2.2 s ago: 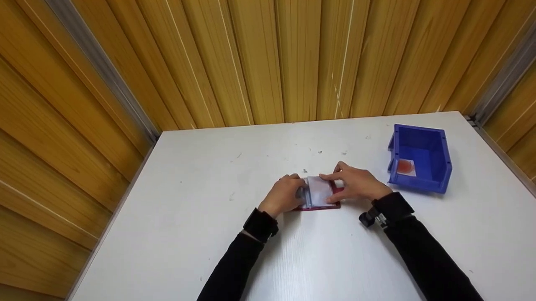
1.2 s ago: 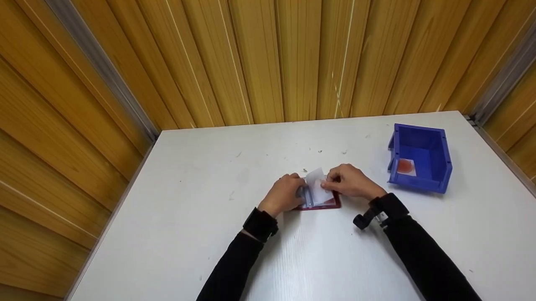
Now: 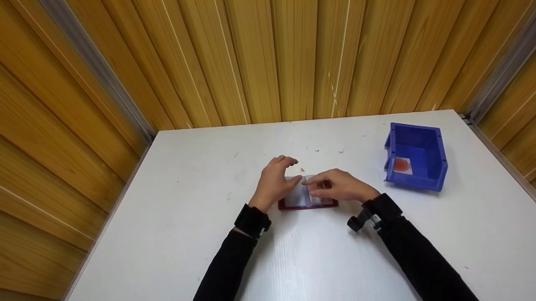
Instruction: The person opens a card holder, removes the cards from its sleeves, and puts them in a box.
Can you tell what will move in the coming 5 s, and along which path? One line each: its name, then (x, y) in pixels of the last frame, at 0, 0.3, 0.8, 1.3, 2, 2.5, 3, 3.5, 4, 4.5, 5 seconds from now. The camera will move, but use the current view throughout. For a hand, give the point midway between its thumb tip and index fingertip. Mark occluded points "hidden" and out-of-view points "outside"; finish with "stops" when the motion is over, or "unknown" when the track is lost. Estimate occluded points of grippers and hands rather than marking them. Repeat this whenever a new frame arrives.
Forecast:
white card with red circles: hidden hidden (318, 189) (318, 189) (319, 189) (321, 189) (321, 190) (319, 190) (305, 191) (300, 188) (298, 160)
left hand: (305, 174) (306, 192) (304, 195) (304, 195) (313, 192) (318, 187) (322, 195) (318, 196) (304, 195) (297, 193) (296, 169)
right hand: (312, 193) (315, 192) (323, 191) (326, 191) (330, 192) stops

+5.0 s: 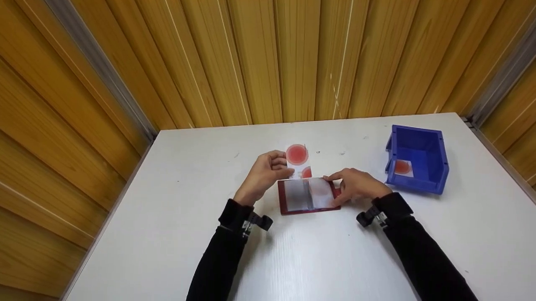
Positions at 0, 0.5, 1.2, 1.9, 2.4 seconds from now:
white card with red circles: (299, 161) (299, 158) (319, 177) (332, 169) (377, 144)
left hand: (297, 170) (297, 165) (322, 186) (323, 182) (306, 196)
right hand: (331, 195) (326, 178) (328, 165) (342, 156) (390, 133)

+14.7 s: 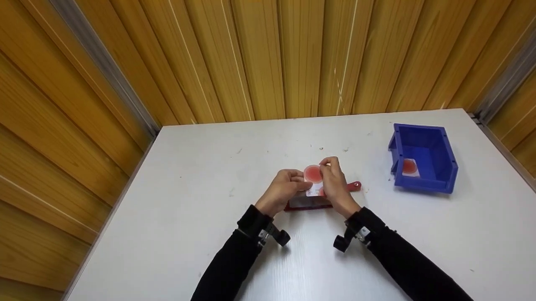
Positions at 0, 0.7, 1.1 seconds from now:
white card with red circles: (315, 180) (330, 171) (356, 153)
left hand: (316, 185) (317, 186) (310, 195)
right hand: (325, 167) (341, 160) (368, 142)

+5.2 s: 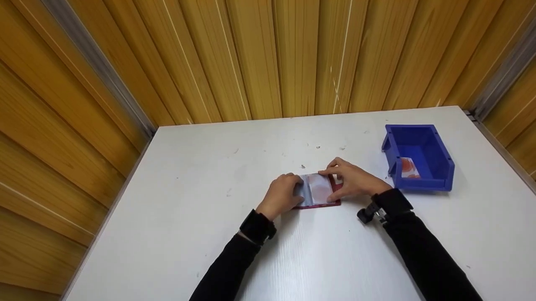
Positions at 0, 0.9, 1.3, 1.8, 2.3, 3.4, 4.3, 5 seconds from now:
white card with red circles: hidden hidden hidden hidden (320, 189) (321, 188) (317, 189) (306, 188)
left hand: (307, 194) (310, 195) (309, 189) (308, 182) (312, 195) (317, 190) (318, 192) (305, 191)
right hand: (327, 190) (326, 181) (325, 175) (314, 190) (329, 192) stops

